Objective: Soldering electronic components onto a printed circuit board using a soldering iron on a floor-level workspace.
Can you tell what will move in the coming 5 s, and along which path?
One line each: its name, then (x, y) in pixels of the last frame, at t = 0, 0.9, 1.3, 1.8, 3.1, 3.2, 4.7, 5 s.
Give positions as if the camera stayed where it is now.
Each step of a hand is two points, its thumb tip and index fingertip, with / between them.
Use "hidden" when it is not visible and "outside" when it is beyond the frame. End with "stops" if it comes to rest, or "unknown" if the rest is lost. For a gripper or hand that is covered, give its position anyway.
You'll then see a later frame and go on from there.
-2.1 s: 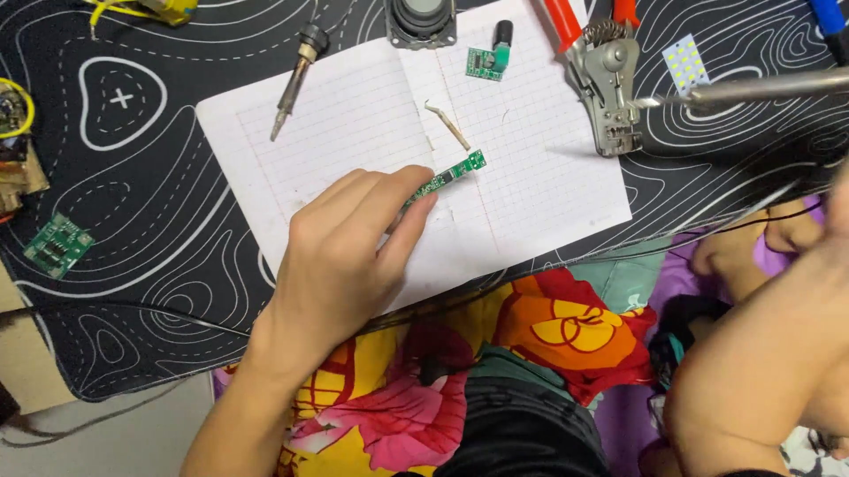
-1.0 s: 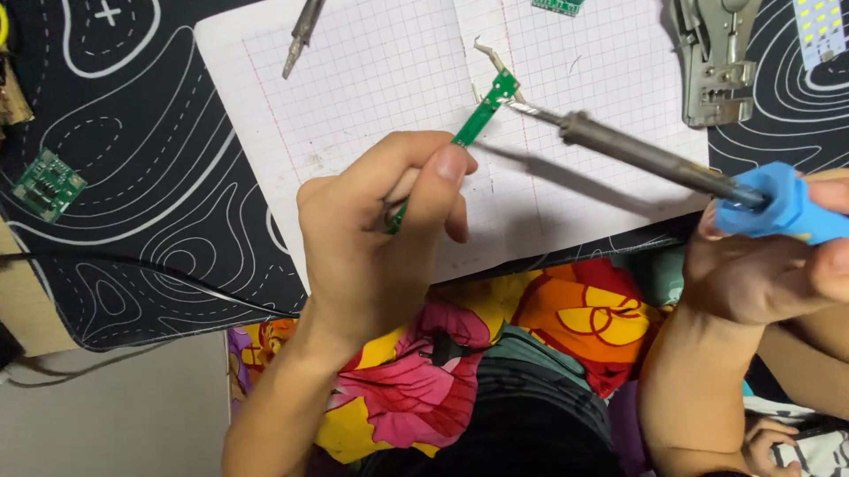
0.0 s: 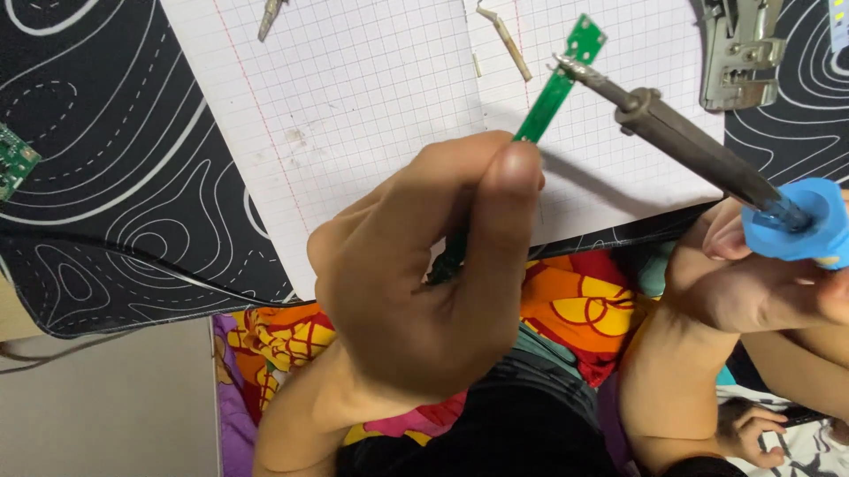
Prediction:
narrow green circuit board: (533, 126) (543, 134) (548, 132) (551, 140) (542, 84) (547, 85) (571, 110) (576, 109)
blue-handled soldering iron: (761, 195) (709, 217) (752, 209) (737, 214) outside outside (836, 131) (836, 136)
left hand: (518, 165)/(529, 161) (526, 177)/(540, 166) (527, 169)/(539, 165) (530, 178)/(542, 171) (500, 92)/(510, 101) (504, 86)/(510, 100) (520, 81)/(508, 105) (529, 82)/(530, 92)
right hand: (848, 286)/(800, 228) (752, 276)/(770, 290) (814, 290)/(823, 252) (791, 289)/(805, 258) outside outside outside outside

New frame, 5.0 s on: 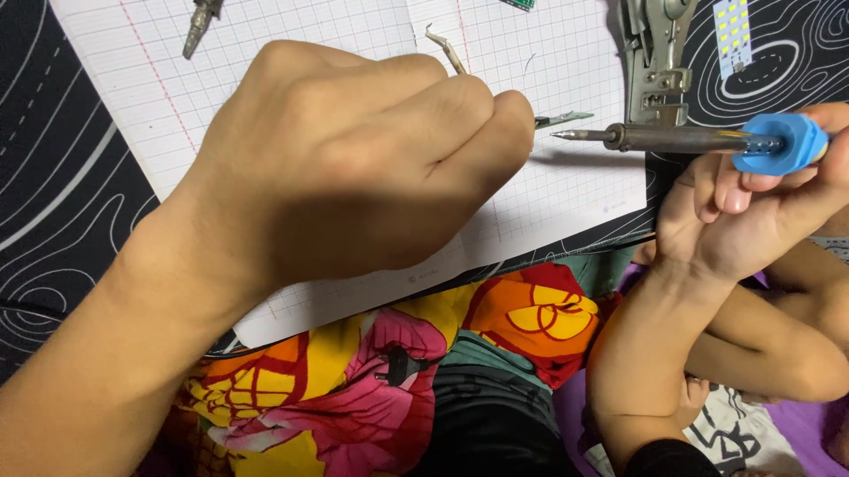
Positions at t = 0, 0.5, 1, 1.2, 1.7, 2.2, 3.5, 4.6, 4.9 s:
narrow green circuit board: (544, 122) (540, 133) (543, 138) (544, 137) (543, 131) (531, 111) (507, 105) (498, 114) (494, 115)
blue-handled soldering iron: (730, 140) (732, 142) (734, 144) (740, 142) (733, 142) (726, 140) (697, 164) (693, 200) (645, 223)
left hand: (496, 97)/(499, 106) (501, 114)/(493, 132) (507, 111)/(494, 142) (511, 110)/(492, 143) (510, 123)/(486, 137) (482, 106)/(469, 132) (461, 102)/(435, 157) (464, 129)/(482, 97) (455, 124)/(468, 97)
right hand: outside/(824, 128) (846, 159)/(813, 148) (846, 162)/(804, 168) (846, 167)/(800, 177) (841, 167)/(799, 163) (841, 180)/(787, 165) (806, 208)/(748, 187) (794, 265)/(734, 236) (723, 285)/(704, 238)

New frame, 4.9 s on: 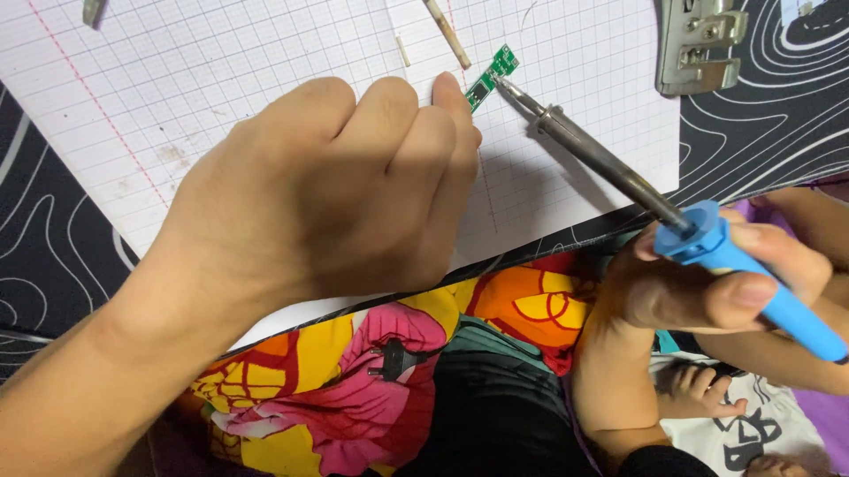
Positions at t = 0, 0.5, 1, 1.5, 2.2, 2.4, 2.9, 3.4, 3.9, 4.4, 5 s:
blue-handled soldering iron: (667, 215) (624, 215) (615, 212) (615, 210) (629, 204) (622, 205) (619, 209) (611, 205) (617, 207) (616, 207) (600, 217)
left hand: (430, 104)/(447, 67) (441, 104)/(451, 67) (449, 112)/(446, 74) (452, 113)/(449, 74) (448, 114)/(446, 78) (453, 113)/(444, 74) (451, 115)/(441, 75) (452, 111)/(445, 74) (454, 105)/(441, 71) (446, 108)/(429, 78) (445, 120)/(437, 85)
right hand: (757, 296)/(738, 234) (684, 301)/(685, 248) (683, 289)/(676, 243) (686, 289)/(668, 242) (707, 275)/(695, 234) (696, 272)/(688, 232) (690, 284)/(682, 238) (679, 292)/(666, 240) (685, 291)/(676, 240) (691, 287)/(680, 238) (658, 297)/(658, 248)

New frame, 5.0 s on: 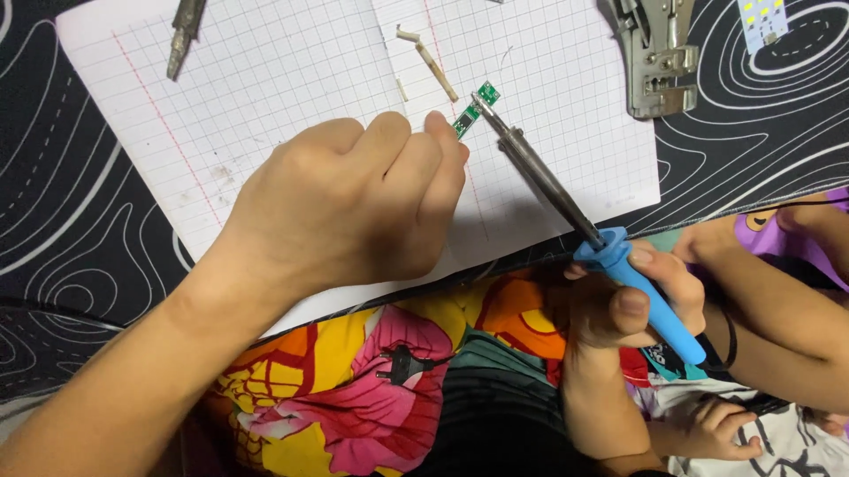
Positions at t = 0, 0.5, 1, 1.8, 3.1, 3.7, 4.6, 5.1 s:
narrow green circuit board: (466, 121) (465, 122) (467, 122) (462, 128) (466, 124) (467, 126) (463, 134) (470, 142)
blue-handled soldering iron: (586, 231) (594, 244) (602, 228) (651, 223) (663, 220) (661, 221) (656, 213) (653, 204)
left hand: (436, 144)/(430, 117) (443, 146)/(434, 124) (422, 144)/(418, 153) (436, 128)/(434, 129) (442, 125)/(443, 121) (444, 126)/(444, 123) (442, 130)/(440, 129) (429, 121)/(441, 128)
right hand: (638, 303)/(642, 260) (652, 322)/(649, 273) (656, 314)/(655, 266) (745, 289)/(714, 238) (760, 281)/(723, 239) (757, 280)/(722, 236) (759, 264)/(721, 222) (760, 237)/(718, 207)

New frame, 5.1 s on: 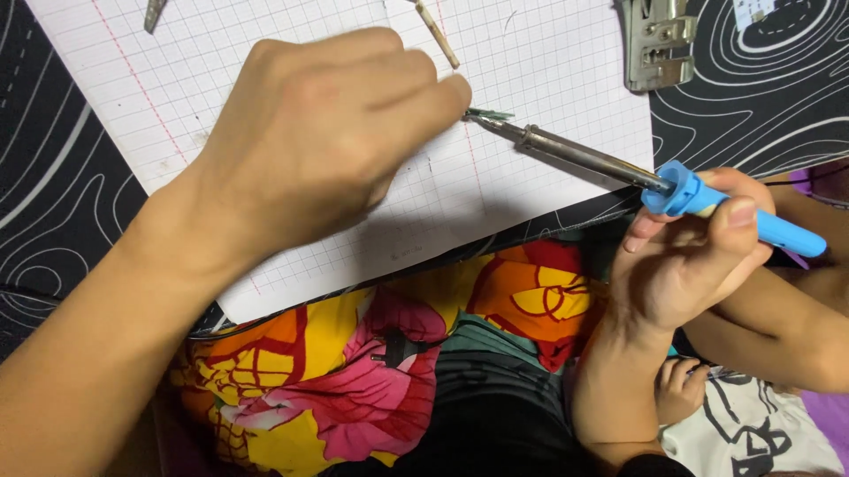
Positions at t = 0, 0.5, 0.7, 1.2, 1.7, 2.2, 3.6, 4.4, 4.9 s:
narrow green circuit board: (478, 114) (472, 113) (464, 109) (460, 107) stops
left hand: (436, 91)/(448, 99) (430, 99)/(433, 106) (430, 104)/(429, 108) (425, 100)/(430, 104) (424, 102)/(429, 104) (429, 103)/(432, 103) (421, 83)/(422, 92) (420, 80)/(421, 88) (418, 80)/(414, 95)

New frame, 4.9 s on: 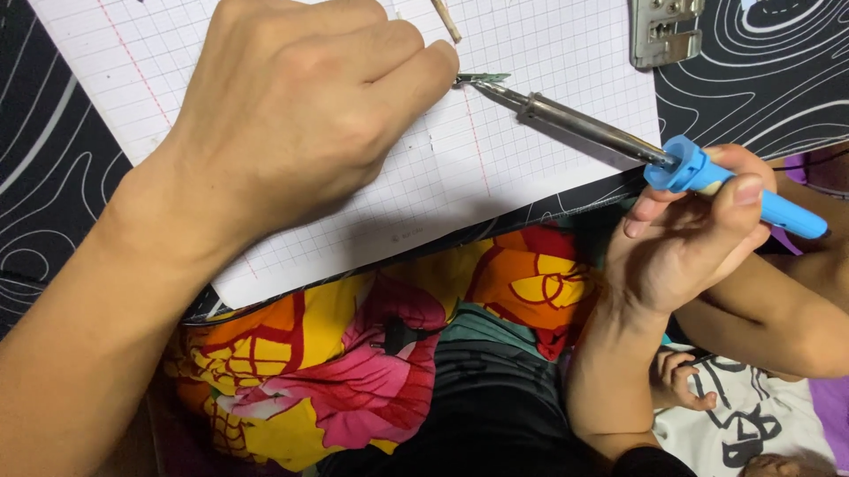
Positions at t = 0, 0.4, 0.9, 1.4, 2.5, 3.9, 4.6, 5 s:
narrow green circuit board: (468, 78) (464, 78) (465, 77) (297, 11) outside outside outside outside
blue-handled soldering iron: (653, 155) (651, 155) (647, 153) (703, 142) outside (724, 130) (725, 124) (721, 130)
left hand: (425, 52)/(421, 69) (421, 49)/(421, 67) (424, 47)/(420, 68) outside/(399, 11) outside (477, 8)/outside outside (468, 0)/outside
right hand: (760, 188)/(723, 158) (758, 189)/(718, 159) (754, 188)/(709, 157) (832, 191)/(781, 154) outside outside/(798, 167) (848, 198)/(807, 153) outside/(804, 167)

